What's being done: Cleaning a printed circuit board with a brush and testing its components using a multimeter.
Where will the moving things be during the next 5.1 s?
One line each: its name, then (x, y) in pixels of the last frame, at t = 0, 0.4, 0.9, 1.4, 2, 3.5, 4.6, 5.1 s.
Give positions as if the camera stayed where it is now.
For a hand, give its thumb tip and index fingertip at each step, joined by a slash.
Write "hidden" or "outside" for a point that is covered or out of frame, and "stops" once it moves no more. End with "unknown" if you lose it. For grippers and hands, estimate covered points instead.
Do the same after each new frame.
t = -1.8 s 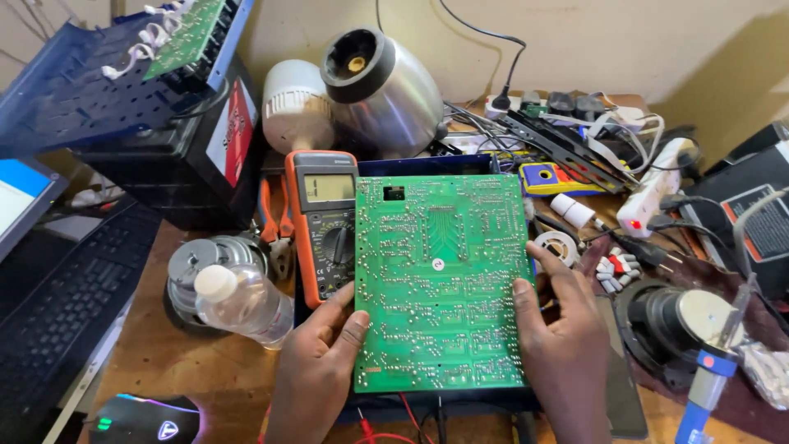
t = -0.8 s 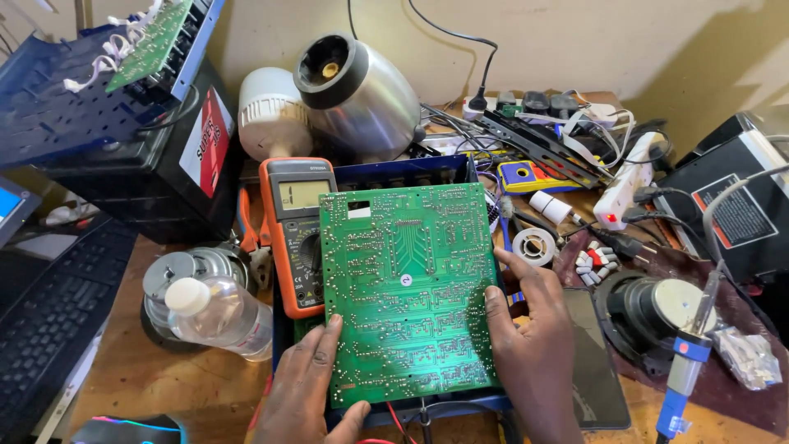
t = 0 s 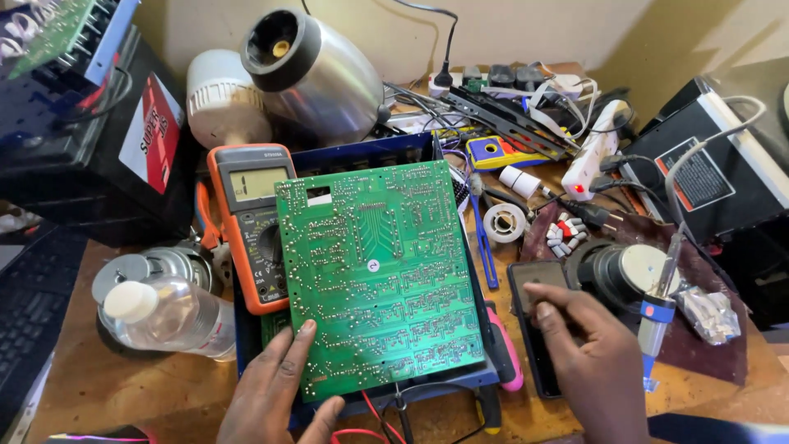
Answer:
red multimeter probe: (327, 437) (327, 437) (352, 442) outside (380, 440) outside (336, 430) (393, 398)
black multimeter probe: (404, 417) (404, 417) (389, 429) (419, 406) (498, 318) (411, 383) (491, 280) (420, 389)
left hand: (339, 402)/(307, 328) (312, 392)/(313, 363) outside/(351, 423) (350, 438)/(342, 438) (348, 442)/(355, 425) outside outside/(325, 442) (377, 428)/(377, 420)
right hand: (544, 310)/(526, 290) (522, 339)/(486, 317) (401, 443)/(382, 394) (428, 397)/(403, 388) (474, 320)/(455, 313) (394, 395)/(391, 388) (463, 272)/(463, 260) (389, 410)/(383, 391)

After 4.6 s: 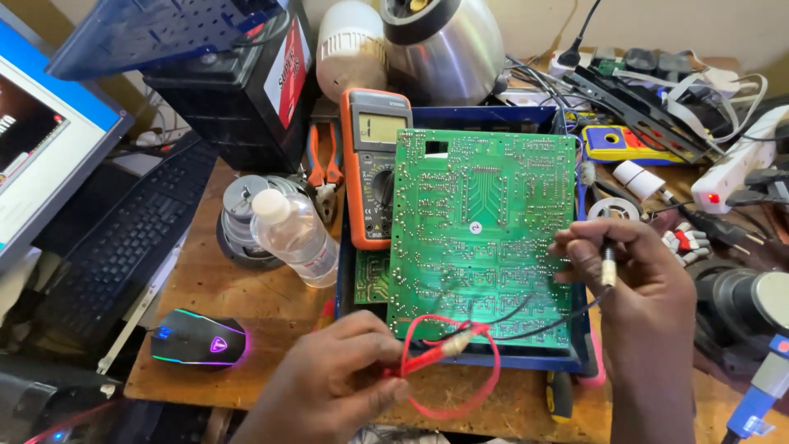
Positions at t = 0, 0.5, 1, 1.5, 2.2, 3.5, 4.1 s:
red multimeter probe: (428, 358) (483, 345) (469, 292) (405, 277) stops
black multimeter probe: (608, 259) (517, 342) (540, 331) (538, 259) (503, 265) (502, 268) (511, 258)
left hand: (410, 387)/(412, 367) (462, 369)/(462, 361) (453, 321)/(460, 283) (433, 256)/(433, 234) (434, 250)/(439, 242) stops
right hand: (575, 245)/(577, 234) (482, 353)/(474, 337) (531, 357)/(486, 312) (506, 238)/(482, 228) (478, 257)/(480, 253) (478, 259)/(479, 256) (489, 246)/(491, 241)

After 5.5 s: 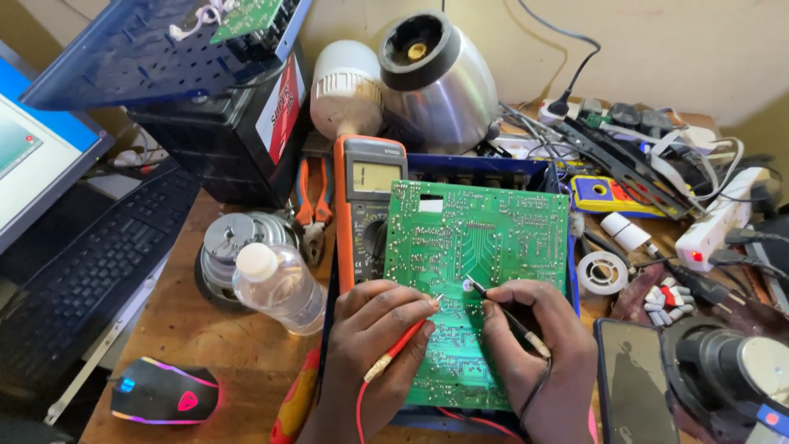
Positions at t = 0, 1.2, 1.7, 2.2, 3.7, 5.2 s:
green printed circuit board: (475, 292) (475, 292) (475, 292) (480, 300) (491, 306) (491, 306)
red multimeter probe: (402, 342) (408, 340) (408, 346) (392, 350) (436, 314) (438, 313)
black multimeter probe: (513, 321) (509, 270) (561, 252) (609, 192) (526, 318) (526, 310)
left hand: (432, 321)/(438, 312) (439, 318)/(444, 306) (431, 313)/(441, 304) (423, 329)/(430, 313) (460, 293)/(472, 275) (462, 295)/(474, 278)
right hand: (493, 306)/(488, 304) (489, 259)/(492, 239) (546, 239)/(527, 214) (546, 205)/(561, 187) (505, 309)/(507, 292) (508, 307)/(501, 285)

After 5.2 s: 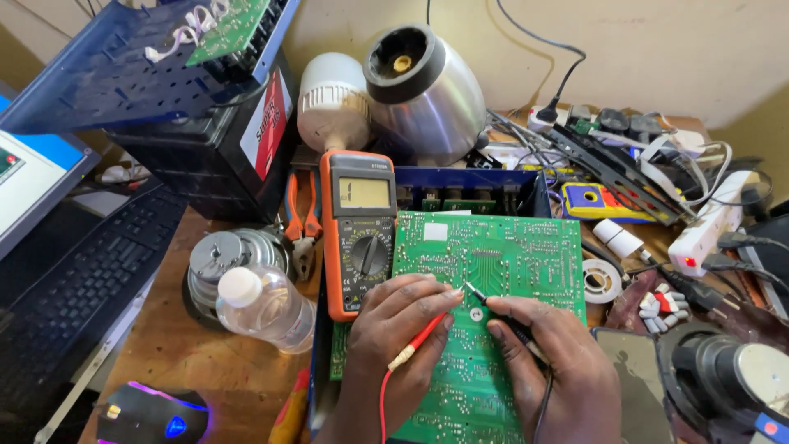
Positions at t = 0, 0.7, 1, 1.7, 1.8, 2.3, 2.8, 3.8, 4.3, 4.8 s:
red multimeter probe: (424, 334) (423, 333) (424, 333) (423, 335) (423, 337) (423, 327) (429, 311) stops
black multimeter probe: (514, 328) (507, 325) (511, 320) (509, 319) (506, 321) (507, 328) (507, 323) (499, 311) (499, 309) (554, 310)
left hand: (449, 315)/(460, 297) (449, 314)/(460, 297) (449, 315)/(461, 297) (453, 316)/(462, 301) (451, 317)/(462, 302) (453, 310)/(459, 284) (458, 292)/(460, 271) stops
right hand: (496, 325)/(489, 303) (492, 323)/(487, 301) (496, 321)/(491, 297) (494, 320)/(490, 291) (492, 322)/(489, 292) (485, 326)/(487, 293) (493, 323)/(489, 290) (493, 320)/(486, 286) (501, 322)/(490, 286) (540, 308)/(539, 280)

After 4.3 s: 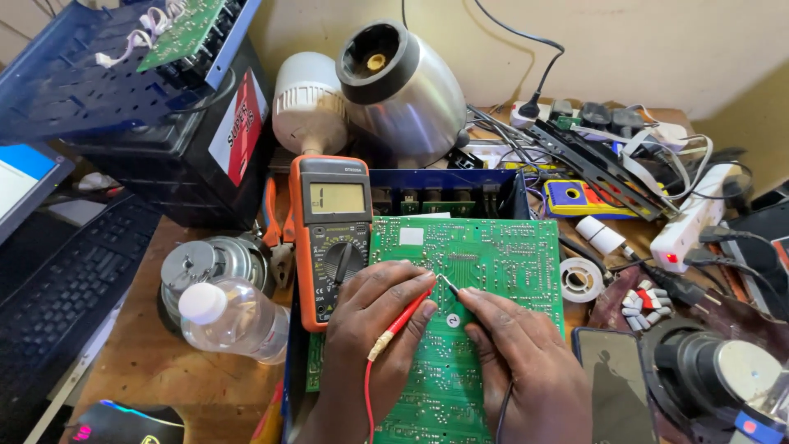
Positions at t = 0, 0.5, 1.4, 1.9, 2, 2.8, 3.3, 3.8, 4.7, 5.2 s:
red multimeter probe: (401, 321) (401, 322) (401, 322) (402, 322) (402, 322) (409, 321) (414, 292) (413, 297) (415, 306) (415, 304)
black multimeter probe: (472, 314) (527, 314) (522, 321) (516, 320) (517, 318) (495, 309) (486, 296) (498, 292) (498, 290) (497, 280)
left hand: (430, 301)/(433, 277) (431, 303)/(432, 277) (431, 303)/(432, 279) (432, 302)/(433, 278) (433, 302)/(435, 278) (439, 304)/(444, 276) (445, 281)/(444, 256) (444, 283)/(447, 260) (446, 290)/(447, 262) (443, 284)/(448, 258)
right hand: (474, 328)/(463, 291) (514, 313)/(512, 284) (510, 314)/(499, 308) (501, 317)/(496, 308) (501, 314)/(496, 305) (483, 316)/(475, 286) (489, 320)/(470, 286) (498, 315)/(483, 278) (499, 317)/(484, 278) (500, 309)/(485, 271)

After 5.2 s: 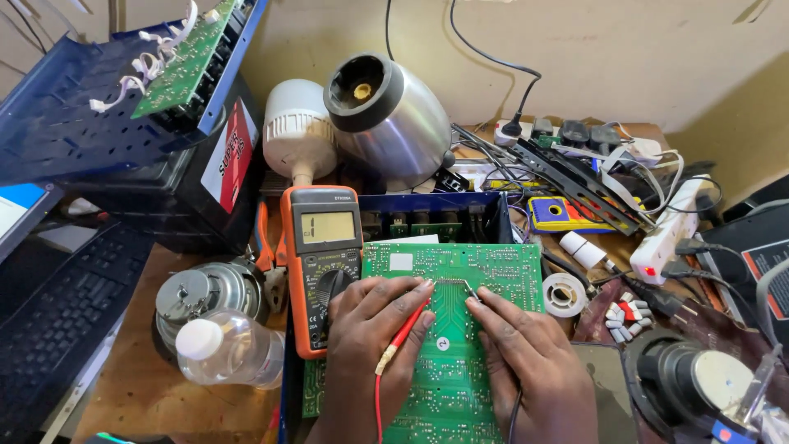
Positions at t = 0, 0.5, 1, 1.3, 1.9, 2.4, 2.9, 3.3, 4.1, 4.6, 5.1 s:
black multimeter probe: (481, 307) (479, 305) (481, 307) (492, 318) (538, 300) (534, 293) (537, 298) (536, 312) (554, 341) (562, 340) (575, 346)
right hand: (485, 336)/(470, 299) (486, 338)/(472, 303) (493, 339)/(475, 306) (501, 360)/(486, 315) (523, 290)/(514, 286) (520, 283)/(515, 283) (521, 291)/(514, 288) (519, 304)/(516, 304) (536, 325)/(532, 328) (548, 325)/(541, 326) (558, 327)/(551, 327)

